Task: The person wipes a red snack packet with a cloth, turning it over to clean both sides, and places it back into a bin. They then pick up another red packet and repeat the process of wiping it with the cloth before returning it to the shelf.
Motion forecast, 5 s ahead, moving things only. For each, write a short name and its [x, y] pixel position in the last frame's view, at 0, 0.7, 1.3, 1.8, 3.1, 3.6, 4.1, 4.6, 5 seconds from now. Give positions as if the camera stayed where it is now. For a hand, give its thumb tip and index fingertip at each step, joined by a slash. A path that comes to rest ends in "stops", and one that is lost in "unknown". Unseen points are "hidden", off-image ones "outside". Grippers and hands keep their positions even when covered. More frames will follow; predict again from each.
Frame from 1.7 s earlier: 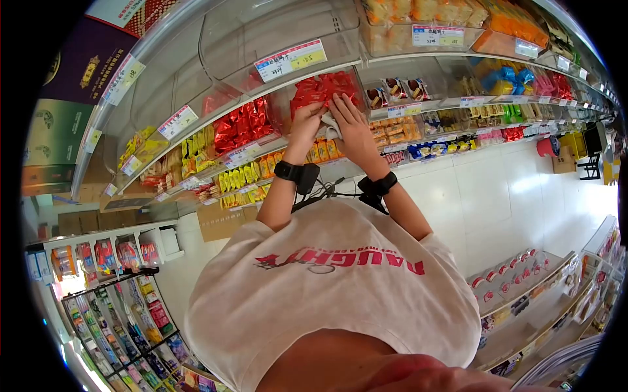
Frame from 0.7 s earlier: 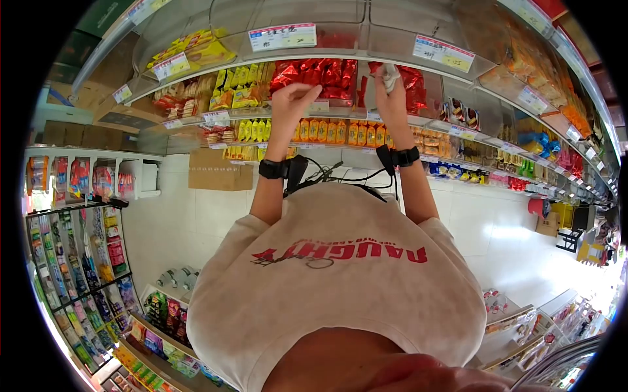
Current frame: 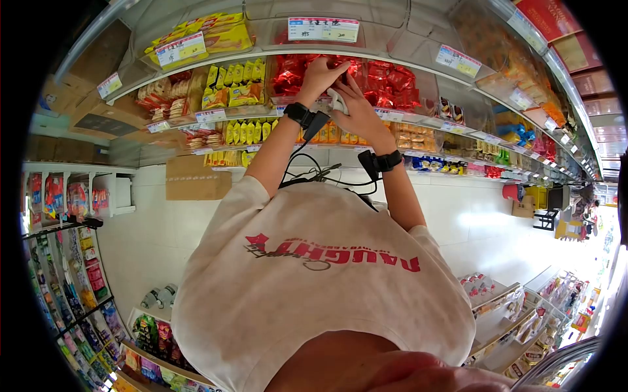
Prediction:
grey cloth: [337, 101] [331, 99] [381, 130] [431, 168] [423, 184] [426, 177] [420, 190] [394, 176] [358, 176]
red snack packet: [339, 71] [295, 100] [347, 123] [408, 147] [402, 165] [397, 170] [392, 167] [364, 164] [336, 150]
left hand: [348, 62]/[335, 69] [288, 102]/[293, 96] [342, 133]/[339, 118] [400, 154]/[393, 133] [405, 170]/[403, 153] [396, 167]/[394, 149] [388, 169]/[388, 151] [361, 167]/[348, 151] [323, 158]/[317, 147]
right hand: [333, 112]/[332, 89] [317, 92]/[321, 89] [360, 127]/[363, 121] [414, 166]/[417, 160] [410, 179]/[406, 175] [432, 168]/[420, 163] [406, 181]/[406, 183] [387, 172]/[380, 165] [339, 173]/[339, 169]

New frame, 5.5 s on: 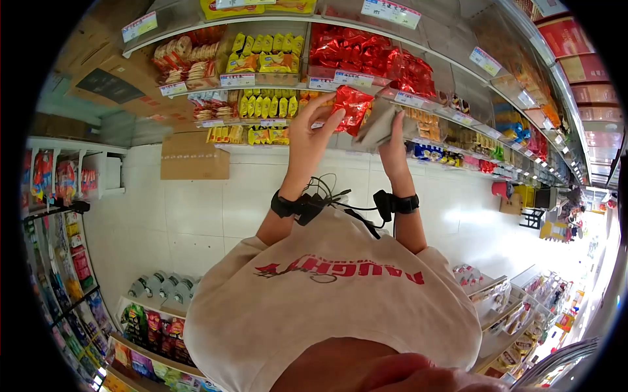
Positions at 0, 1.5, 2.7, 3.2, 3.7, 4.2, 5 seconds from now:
grey cloth: [380, 124] [468, 165] [427, 123] [400, 115] [427, 102] [450, 99] [426, 75]
red snack packet: [351, 109] [457, 151] [402, 116] [385, 93] [414, 91] [438, 85] hidden
left hand: [342, 114]/[335, 95] [455, 157]/[449, 142] [406, 107]/[396, 113] [384, 90]/[376, 85] [422, 84]/[412, 92] [436, 94]/[429, 88] [431, 90]/[427, 89]
right hand: [382, 123]/[390, 106] [468, 159]/[463, 151] [418, 117]/[412, 110] [394, 111]/[390, 109] [425, 101]/[420, 96] [443, 99]/[442, 94] [423, 71]/[423, 69]

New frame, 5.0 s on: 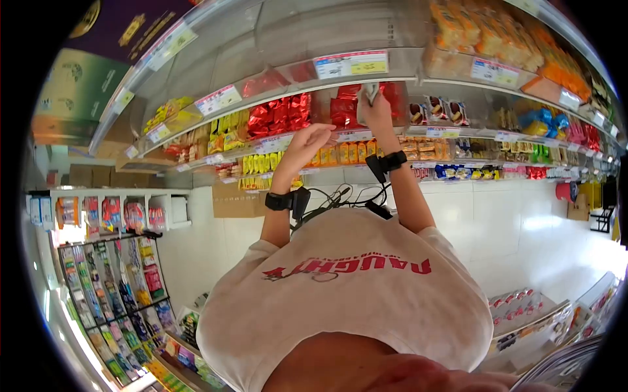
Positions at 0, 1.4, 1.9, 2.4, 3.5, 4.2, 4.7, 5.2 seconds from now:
grey cloth: [368, 97] [279, 134] [280, 122] [273, 127] [263, 150] [311, 154] [342, 171] [374, 188]
red snack packet: hidden [286, 108] [256, 125] [255, 135] [241, 152] [286, 165] [309, 178] [340, 190]
left hand: [330, 131]/[337, 127] [274, 101]/[284, 105] [253, 118]/[259, 124] [251, 127]/[257, 137] [238, 150]/[228, 142] [277, 154]/[283, 151] [304, 167]/[308, 159] [333, 177]/[334, 171]
right hand: [358, 95]/[365, 90] [275, 143]/[276, 129] [268, 127]/[273, 121] [261, 127]/[265, 126] [253, 148]/[259, 141] [306, 149]/[307, 143] [327, 166]/[328, 160] [368, 174]/[366, 166]

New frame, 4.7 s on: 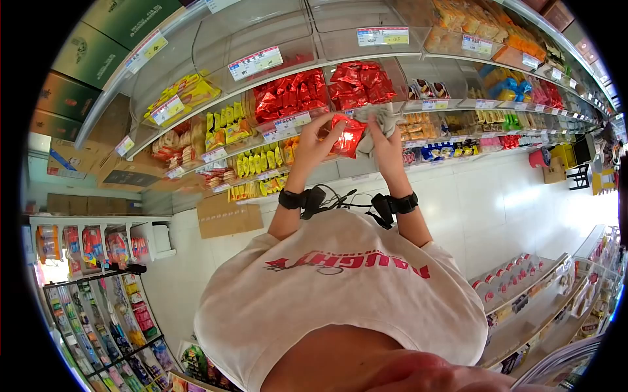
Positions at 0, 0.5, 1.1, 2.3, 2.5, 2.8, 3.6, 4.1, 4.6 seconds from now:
grey cloth: [379, 123] [407, 136] [404, 135] [368, 137] [366, 132] [328, 143] [328, 146] [347, 116] [401, 89]
red snack packet: [346, 135] [378, 142] [373, 139] [326, 128] [337, 141] [306, 135] [303, 149] [329, 121] [378, 89]
left hand: [343, 124]/[342, 120] [372, 129]/[370, 126] [376, 140]/[374, 131] [317, 134]/[311, 122] [338, 151]/[332, 133] [307, 145]/[297, 129] [304, 149]/[304, 139] [341, 124]/[336, 112] [382, 96]/[378, 96]
right hand: [367, 119]/[364, 117] [403, 123]/[397, 119] [390, 133]/[386, 132] [371, 122]/[364, 124] [353, 126]/[351, 124] [314, 140]/[313, 140] [313, 142]/[316, 146] [344, 123]/[346, 111] [393, 81]/[389, 83]

